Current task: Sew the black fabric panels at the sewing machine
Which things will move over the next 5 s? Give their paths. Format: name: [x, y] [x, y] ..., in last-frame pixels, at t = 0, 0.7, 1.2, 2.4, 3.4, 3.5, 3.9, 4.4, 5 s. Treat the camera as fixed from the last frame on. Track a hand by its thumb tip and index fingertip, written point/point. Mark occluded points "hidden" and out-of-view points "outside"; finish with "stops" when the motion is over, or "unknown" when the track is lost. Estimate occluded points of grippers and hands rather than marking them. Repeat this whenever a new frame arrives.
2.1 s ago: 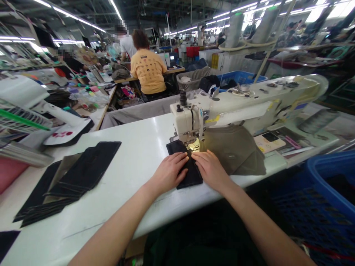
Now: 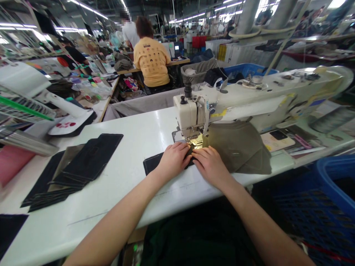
black folded fabric panel: [169, 160] [169, 160] [169, 161] [166, 148] [159, 149] [156, 153] [157, 153] [133, 157] [90, 156]
left hand: [191, 156]/[191, 151] [191, 156]/[191, 149] [191, 170]/[195, 164] [185, 151]/[189, 148] [182, 155]/[181, 143] [179, 158]/[179, 147] [152, 148]/[152, 146] [127, 150]/[129, 143] [159, 153]/[161, 149]
right hand: [194, 161]/[190, 156] [194, 160]/[190, 155] [198, 166]/[193, 160] [194, 156]/[190, 152] [195, 158]/[190, 154] [195, 157]/[190, 154] [195, 158]/[191, 154] [195, 160]/[192, 156] [211, 153]/[206, 154]

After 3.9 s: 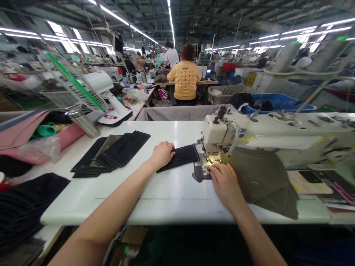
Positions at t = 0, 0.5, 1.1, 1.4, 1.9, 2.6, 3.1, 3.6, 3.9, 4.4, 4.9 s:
black folded fabric panel: [177, 157] [158, 155] [129, 145] [124, 150] [126, 147] [135, 144] stops
olive and black fabric panel: [260, 176] [260, 176] [260, 176] [260, 176] [260, 176] [255, 174] [257, 175] [256, 172] stops
left hand: [172, 152]/[172, 150] [153, 148]/[155, 142] [179, 158]/[181, 155] [152, 150]/[152, 147] [128, 144]/[129, 146] [138, 135]/[137, 134] [217, 190]/[225, 187] [245, 179]/[250, 179] [249, 174]/[252, 177] [244, 171]/[251, 176] [264, 175]/[276, 178]
right hand: [212, 172]/[207, 168] [211, 175]/[208, 170] [230, 172]/[224, 171] [241, 194]/[236, 186] [237, 195]/[232, 186] [240, 191]/[239, 185] [241, 194]/[240, 196] [259, 186]/[256, 184] [270, 187]/[262, 183] [262, 186]/[259, 182] [279, 185]/[272, 178]

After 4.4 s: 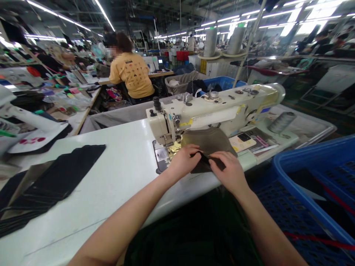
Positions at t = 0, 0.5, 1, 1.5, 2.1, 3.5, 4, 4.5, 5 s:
olive and black fabric panel: [206, 150] [205, 150] [200, 174] [145, 190] [153, 181] [149, 191] stops
left hand: [198, 153]/[204, 155] [207, 152]/[214, 151] [169, 192]/[182, 179] [107, 220]/[122, 209] [130, 187]/[131, 193] [127, 194]/[126, 201] [128, 193]/[126, 201] [126, 199]/[123, 206] [128, 198]/[124, 205]
right hand: [211, 161]/[209, 158] [221, 155]/[216, 152] [223, 172]/[210, 166] [191, 180]/[172, 181] [177, 169]/[181, 157] [174, 176]/[171, 176] stops

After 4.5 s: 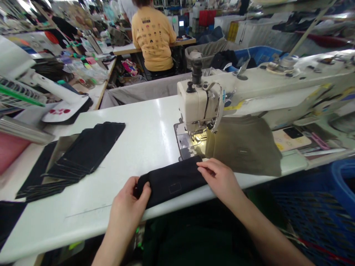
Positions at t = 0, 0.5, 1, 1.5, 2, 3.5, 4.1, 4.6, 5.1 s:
olive and black fabric panel: [172, 180] [173, 180] [173, 180] [176, 181] [178, 182] [177, 178] [176, 151] [182, 139] [181, 137]
left hand: [148, 183]/[145, 188] [150, 182]/[146, 187] [150, 183]/[146, 189] [149, 182]/[147, 185] [148, 185]/[147, 179] [165, 183]/[160, 163] [185, 164]/[190, 152] [191, 157]/[194, 148] [190, 154]/[194, 146]
right hand: [201, 168]/[196, 167] [201, 167]/[197, 167] [201, 167]/[197, 167] [201, 168]/[198, 168] [201, 169]/[199, 168] [200, 172]/[195, 168] [196, 170]/[193, 166] [198, 162]/[194, 156] [198, 159]/[194, 152]

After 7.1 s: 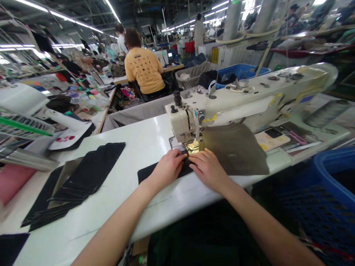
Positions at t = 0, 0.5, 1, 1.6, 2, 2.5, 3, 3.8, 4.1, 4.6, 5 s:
olive and black fabric panel: [165, 169] [167, 170] [167, 170] [166, 170] [164, 160] [161, 154] [161, 154] [166, 172] [167, 170] stops
left hand: [181, 161]/[187, 157] [185, 163]/[189, 156] [186, 163]/[188, 155] [190, 178]/[195, 169] [186, 163]/[189, 158] [183, 157]/[187, 152] [182, 156]/[185, 149] [170, 170]/[172, 166] [188, 169]/[193, 159] [187, 166]/[191, 157] [187, 165]/[192, 157]
right hand: [191, 165]/[188, 161] [192, 167]/[190, 162] [193, 166]/[190, 162] [195, 170]/[191, 167] [193, 161]/[190, 157] [193, 160]/[189, 157] [192, 165]/[189, 163] [189, 181]/[185, 178] [192, 176]/[189, 172] [191, 171]/[189, 166] [192, 169]/[190, 166]

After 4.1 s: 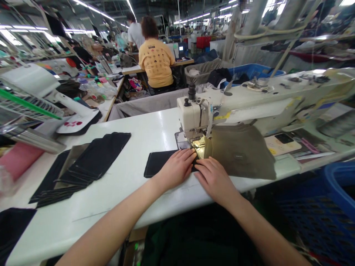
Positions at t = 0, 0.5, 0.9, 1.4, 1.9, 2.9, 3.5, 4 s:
olive and black fabric panel: [171, 163] [171, 161] [171, 161] [171, 161] [171, 160] [169, 142] [169, 142] [172, 172]
left hand: [192, 165]/[198, 156] [191, 162]/[196, 154] [191, 162]/[197, 154] [191, 161]/[197, 153] [191, 165]/[196, 156] [186, 152]/[191, 146] [186, 152]/[190, 145] [184, 155]/[189, 152]
right hand: [196, 173]/[193, 168] [195, 167]/[193, 162] [196, 166]/[194, 162] [197, 165]/[194, 161] [198, 167]/[195, 161] [195, 159]/[192, 155] [196, 160]/[192, 155] [194, 162]/[190, 158]

